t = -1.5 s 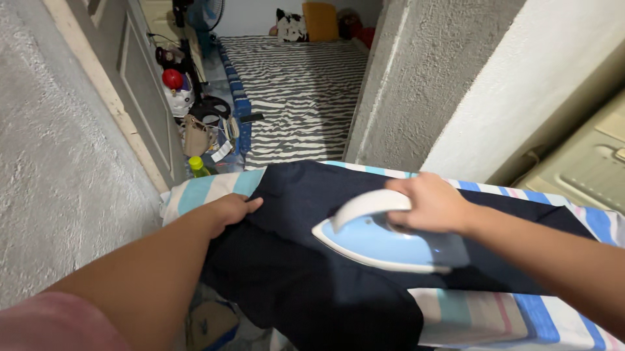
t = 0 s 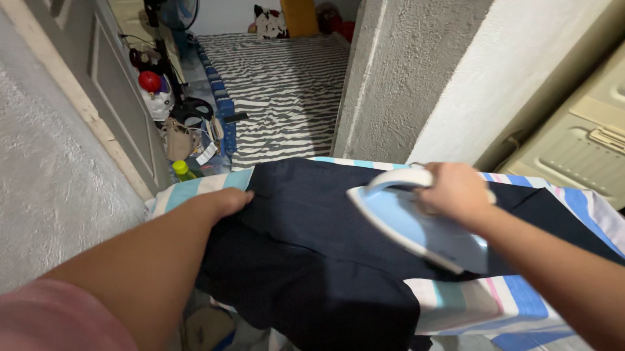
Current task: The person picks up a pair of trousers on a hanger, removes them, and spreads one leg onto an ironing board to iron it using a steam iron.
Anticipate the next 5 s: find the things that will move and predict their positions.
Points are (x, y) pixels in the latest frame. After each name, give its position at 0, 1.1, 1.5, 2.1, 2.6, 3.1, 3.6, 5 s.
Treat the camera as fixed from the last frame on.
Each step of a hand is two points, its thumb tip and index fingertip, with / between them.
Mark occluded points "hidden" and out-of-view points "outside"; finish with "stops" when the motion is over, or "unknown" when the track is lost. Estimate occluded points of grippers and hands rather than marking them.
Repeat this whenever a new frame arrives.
blue and white steam iron: (420, 222) (336, 195) (402, 187) (339, 193) (458, 211) (345, 220) (407, 233) (410, 201)
dark navy trousers: (332, 239) (324, 245) (341, 241) (336, 247) (340, 236) (335, 259) (326, 244) (339, 242)
right hand: (414, 194)/(421, 184) (319, 162)/(347, 155) (388, 152)/(412, 157) (318, 158)/(344, 151) (439, 170)/(467, 173) (323, 198)/(341, 182) (398, 213)/(406, 199) (392, 163)/(419, 159)

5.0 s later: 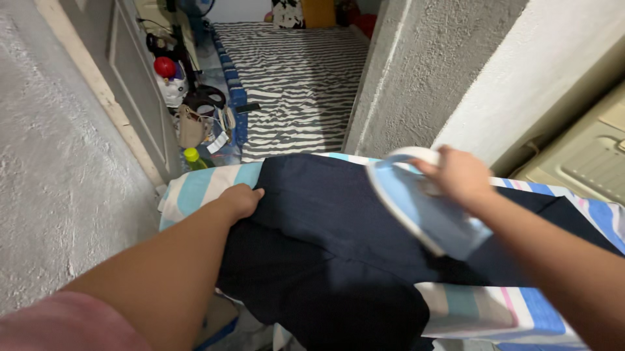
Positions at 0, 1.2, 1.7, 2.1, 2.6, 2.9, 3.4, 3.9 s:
blue and white steam iron: (425, 203) (473, 224) (381, 226) (470, 251) (395, 207) (470, 215) (351, 181) (499, 210)
dark navy trousers: (347, 239) (348, 235) (335, 254) (348, 235) (344, 238) (346, 234) (341, 240) (353, 227)
left hand: (263, 191)/(249, 199) (263, 188)/(249, 197) (262, 187)/(249, 195) (263, 187)/(248, 196) (263, 187)/(249, 194) (263, 187)/(250, 195) (261, 187)/(249, 193) (284, 190)/(253, 188)
right hand: (409, 162)/(437, 161) (463, 192)/(474, 180) (376, 205)/(385, 190) (463, 227)/(476, 221) (384, 175)/(403, 167) (460, 176)/(485, 168) (340, 150)/(361, 144) (488, 167)/(510, 179)

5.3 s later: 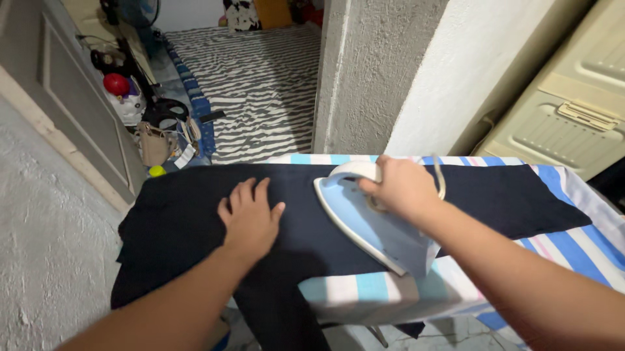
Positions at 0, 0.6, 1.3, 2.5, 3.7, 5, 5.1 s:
blue and white steam iron: (376, 219) (525, 207) (436, 197) (578, 209) (470, 196) (327, 247) (324, 246)
dark navy trousers: (293, 224) (287, 217) (285, 215) (297, 215) (278, 217) (253, 216) (249, 218)
left hand: (282, 207)/(265, 179) (385, 278)/(385, 240) (364, 280)/(380, 267) (415, 284)/(441, 255) (412, 282)/(434, 253) (184, 229)/(132, 211) (181, 221)/(141, 212)
right hand: (363, 184)/(384, 171) (514, 170)/(540, 174) (424, 164)/(444, 156) (575, 173)/(600, 174) (467, 169)/(467, 156) (322, 229)/(326, 213) (317, 225)/(321, 209)

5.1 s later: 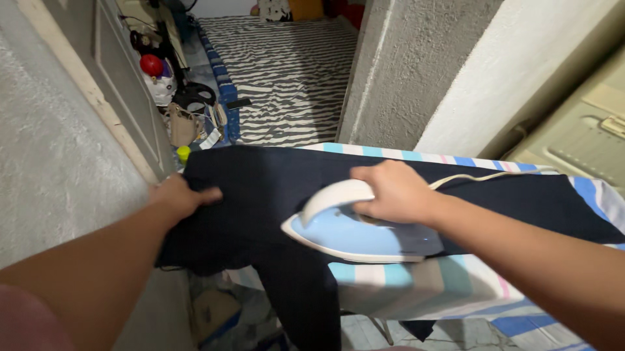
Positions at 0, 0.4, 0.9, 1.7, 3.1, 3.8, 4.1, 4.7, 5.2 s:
blue and white steam iron: (359, 228) (285, 187) (430, 186) (260, 204) (593, 199) outside outside outside (609, 188)
dark navy trousers: (275, 203) (289, 238) (314, 210) (271, 239) (290, 209) (290, 209) (290, 209) (279, 202) (277, 197)
left hand: (218, 196)/(182, 184) (206, 184)/(185, 178) (201, 187)/(192, 178) (203, 185)/(180, 172) (450, 241)/(440, 209) (503, 264)/(503, 231) (494, 272)/(521, 261) (491, 223)/(513, 187) (503, 213)/(528, 182)
right hand: (355, 208)/(359, 193) (289, 166)/(300, 151) (443, 162)/(458, 156) (290, 184)/(300, 169) (545, 184)/(561, 183) (593, 208)/(608, 199) (620, 202)/outside outside (497, 212)/(504, 174)

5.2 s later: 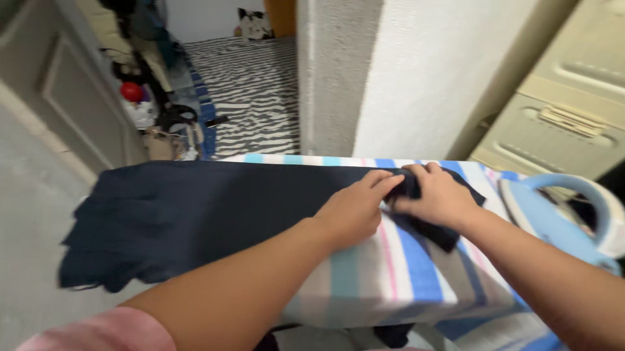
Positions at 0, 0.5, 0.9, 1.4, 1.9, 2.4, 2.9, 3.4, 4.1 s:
dark navy trousers: (229, 210) (263, 215) (254, 220) (256, 208) (266, 205) (271, 202) (256, 204) (275, 206) (300, 213)
left hand: (376, 211)/(398, 179) (143, 210)/(118, 195) (119, 211)/(76, 207) (129, 118)/(144, 133) (156, 140)/(154, 148) (131, 129)/(135, 134) (102, 115)/(107, 132) (154, 177)/(154, 146) (145, 162)/(147, 152)
right hand: (398, 209)/(409, 169) (410, 159)/(404, 154) (395, 129)/(393, 118) (374, 141)/(369, 151) (394, 159)/(393, 162) (421, 154)/(420, 163) (327, 159)/(329, 147) (234, 244)/(264, 215) (369, 212)/(372, 207)

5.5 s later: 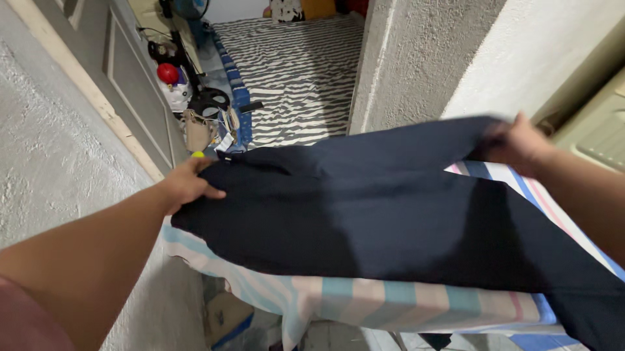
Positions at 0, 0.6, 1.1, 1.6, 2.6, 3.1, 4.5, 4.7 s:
dark navy trousers: (361, 210) (361, 211) (379, 206) (374, 203) (402, 205) (386, 213) (407, 222) (431, 215)
left hand: (225, 196)/(216, 158) (231, 186)/(229, 154) (243, 175)/(235, 169) (246, 206)/(241, 196) (324, 214)/(323, 184) (330, 223)/(308, 189) (362, 242)/(343, 204) (362, 243)/(343, 204)
right hand: (502, 112)/(498, 116) (437, 131)/(437, 118) (522, 184)/(518, 161) (423, 274)/(424, 256) (336, 227)/(338, 199) (443, 209)/(472, 195) (576, 226)/(573, 225) outside/(603, 176)

